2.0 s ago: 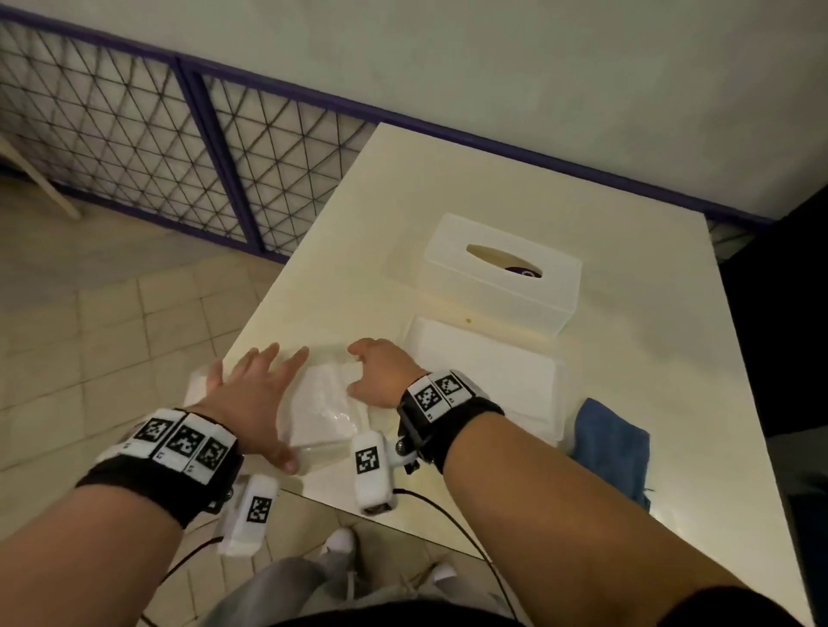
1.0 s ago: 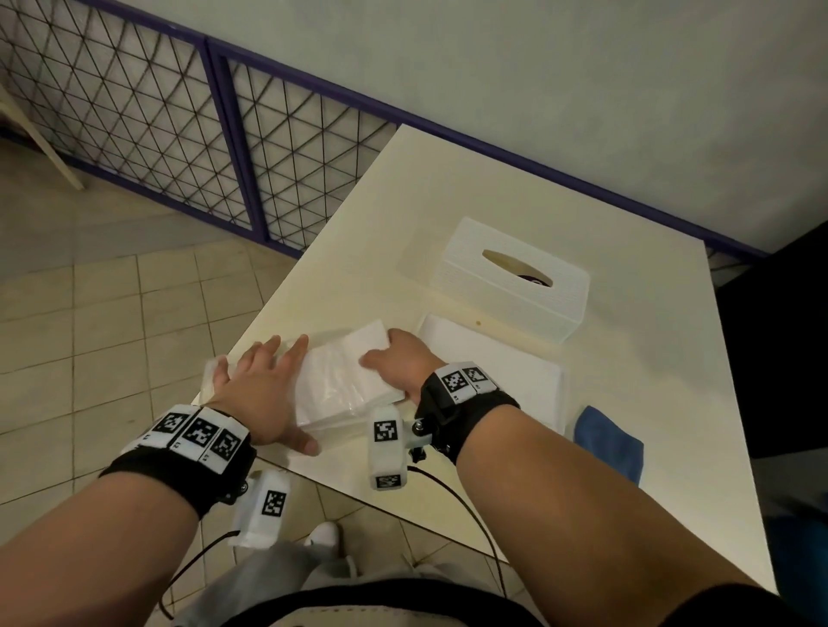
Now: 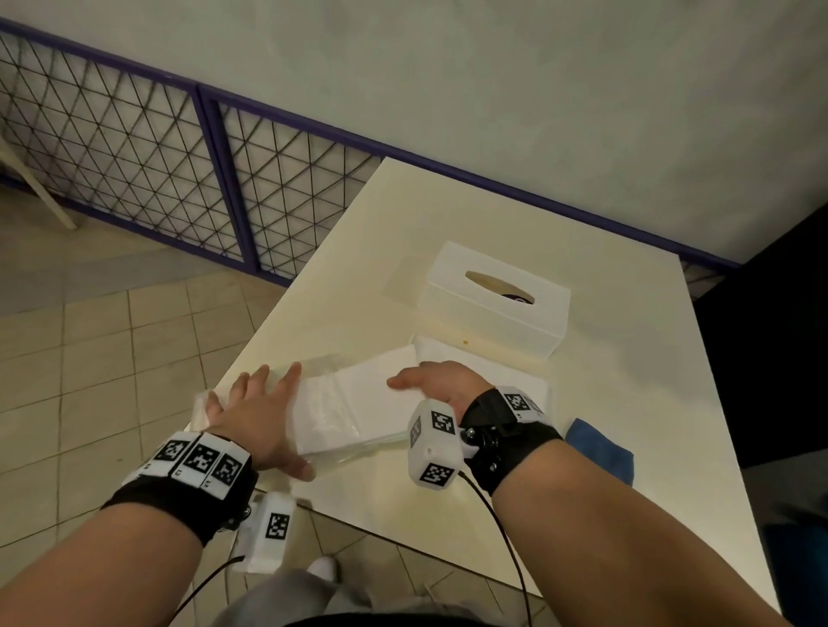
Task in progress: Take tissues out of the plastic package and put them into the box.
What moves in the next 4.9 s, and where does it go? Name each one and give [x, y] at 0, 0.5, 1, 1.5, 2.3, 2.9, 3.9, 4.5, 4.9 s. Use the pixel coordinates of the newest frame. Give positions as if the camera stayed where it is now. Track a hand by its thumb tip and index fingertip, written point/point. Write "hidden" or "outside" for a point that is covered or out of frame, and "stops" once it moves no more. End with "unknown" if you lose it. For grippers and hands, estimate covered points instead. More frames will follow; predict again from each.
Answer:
clear plastic tissue package: [282, 419] [284, 398] [284, 398] [284, 398] [284, 398] [270, 415] [278, 398] [372, 365] [372, 365]
stack of white tissues: [362, 398] [442, 329] [505, 359] [496, 368] [473, 377] [473, 377] hidden hidden hidden
stack of white tissues: hidden hidden hidden hidden hidden hidden [375, 319] [477, 329] [511, 373]
left hand: [316, 477]/[291, 360] [402, 349]/[352, 285] [455, 352]/[450, 330] [442, 357]/[424, 328] [380, 344]/[365, 314] [302, 473]/[299, 357] [323, 431]/[277, 354] [424, 321]/[394, 296] [447, 365]/[461, 338]
right hand: [387, 387]/[401, 386] [485, 305]/[478, 250] [538, 387]/[553, 368] [541, 387]/[555, 358] [506, 363]/[507, 346] [327, 409]/[321, 378] [405, 285]/[402, 268] [519, 320]/[529, 304] [538, 393]/[552, 368]

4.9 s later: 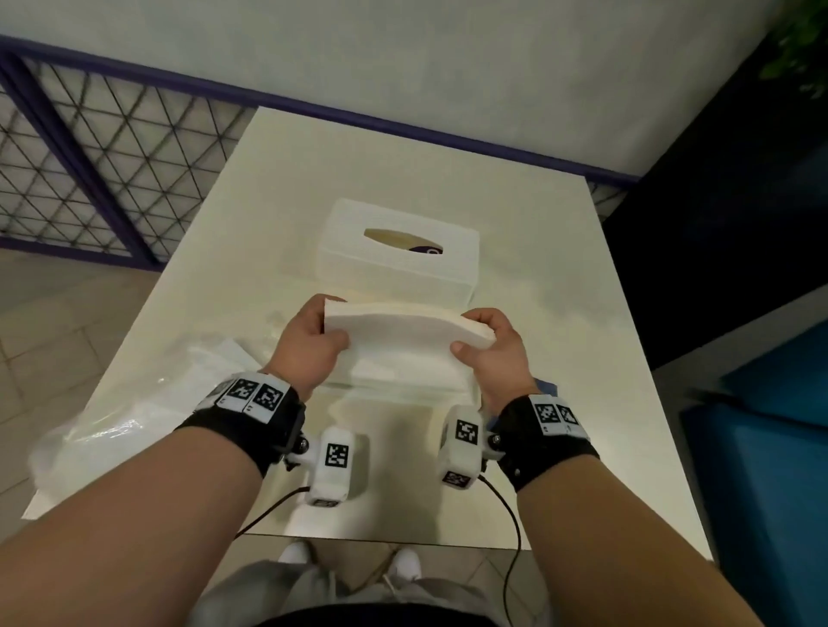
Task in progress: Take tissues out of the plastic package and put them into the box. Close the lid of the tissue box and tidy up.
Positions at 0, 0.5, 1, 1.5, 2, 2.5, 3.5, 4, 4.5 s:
clear plastic tissue package: [140, 411] [140, 411] [140, 411] [130, 415] [131, 425] [167, 360] stops
stack of white tissues: [406, 341] [407, 330] [370, 343] [370, 343] [370, 343] [370, 343] hidden hidden hidden
thin stack of white tissues: hidden hidden hidden hidden [195, 391] [271, 260] [406, 323] [391, 336] [391, 336]
left hand: [346, 341]/[356, 309] [353, 325]/[337, 305] [270, 310]/[260, 276] [207, 462]/[160, 359] [211, 463]/[157, 364] [241, 368]/[168, 294] [352, 312]/[337, 294] [338, 329]/[310, 303] unknown
right hand: [451, 350]/[459, 322] [450, 330]/[480, 298] [421, 311]/[430, 286] [229, 360]/[201, 350] [219, 368]/[223, 353] [293, 211]/[299, 198] [462, 329]/[476, 303] [457, 308]/[479, 281] unknown

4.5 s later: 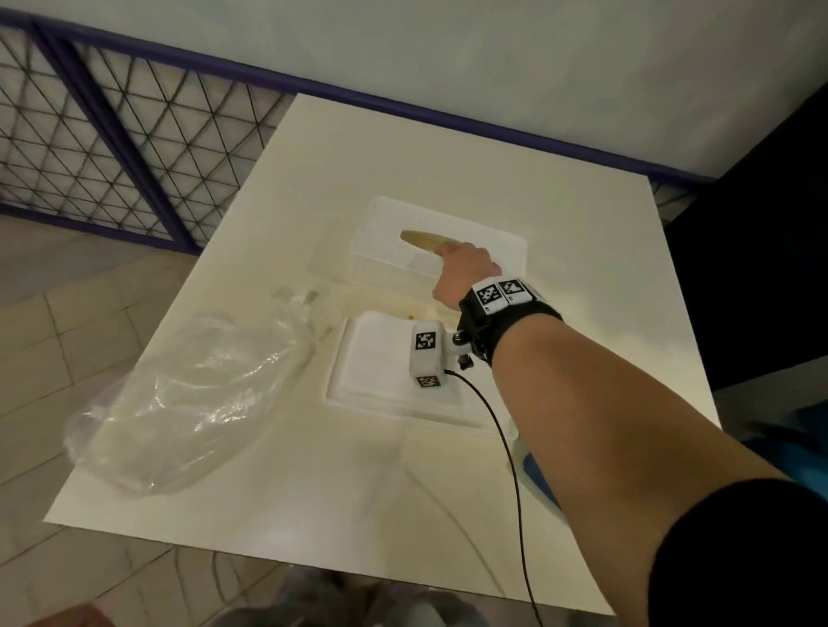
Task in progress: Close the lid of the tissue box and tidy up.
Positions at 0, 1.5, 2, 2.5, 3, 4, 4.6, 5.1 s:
thin stack of white tissues: [404, 362] [404, 362] [404, 362] [404, 362] [413, 349] [416, 349] [435, 336] [435, 336]
white slotted tissue box lid: hidden [430, 370] [432, 365] [431, 363] [427, 353] [429, 353] [416, 353] [430, 359]

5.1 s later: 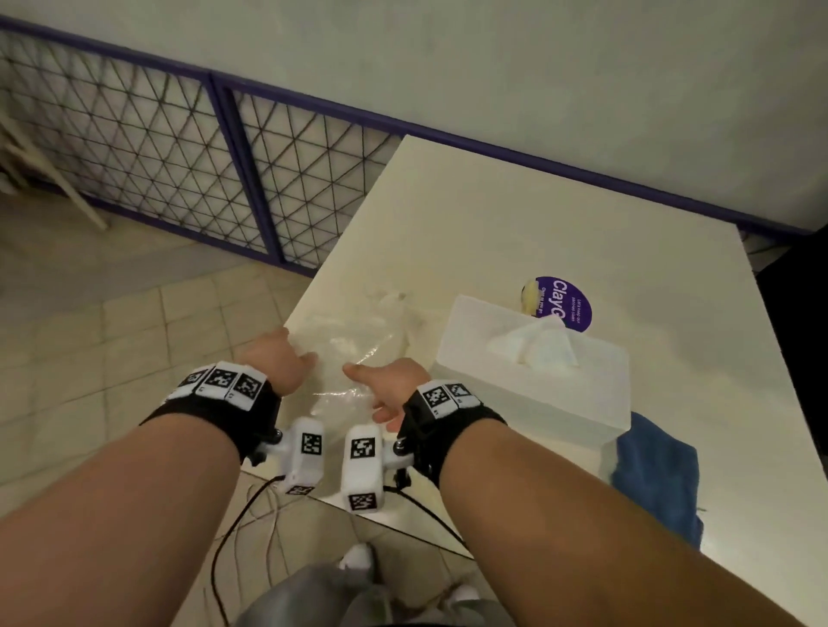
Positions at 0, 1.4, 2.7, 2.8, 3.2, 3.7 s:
clear plastic tissue package: [347, 359] [585, 357] hidden hidden [697, 343] [697, 343]
left hand: [313, 353]/[281, 338] [532, 331]/[555, 321] unknown
right hand: [341, 365]/[367, 392] [669, 335]/[644, 350] unknown

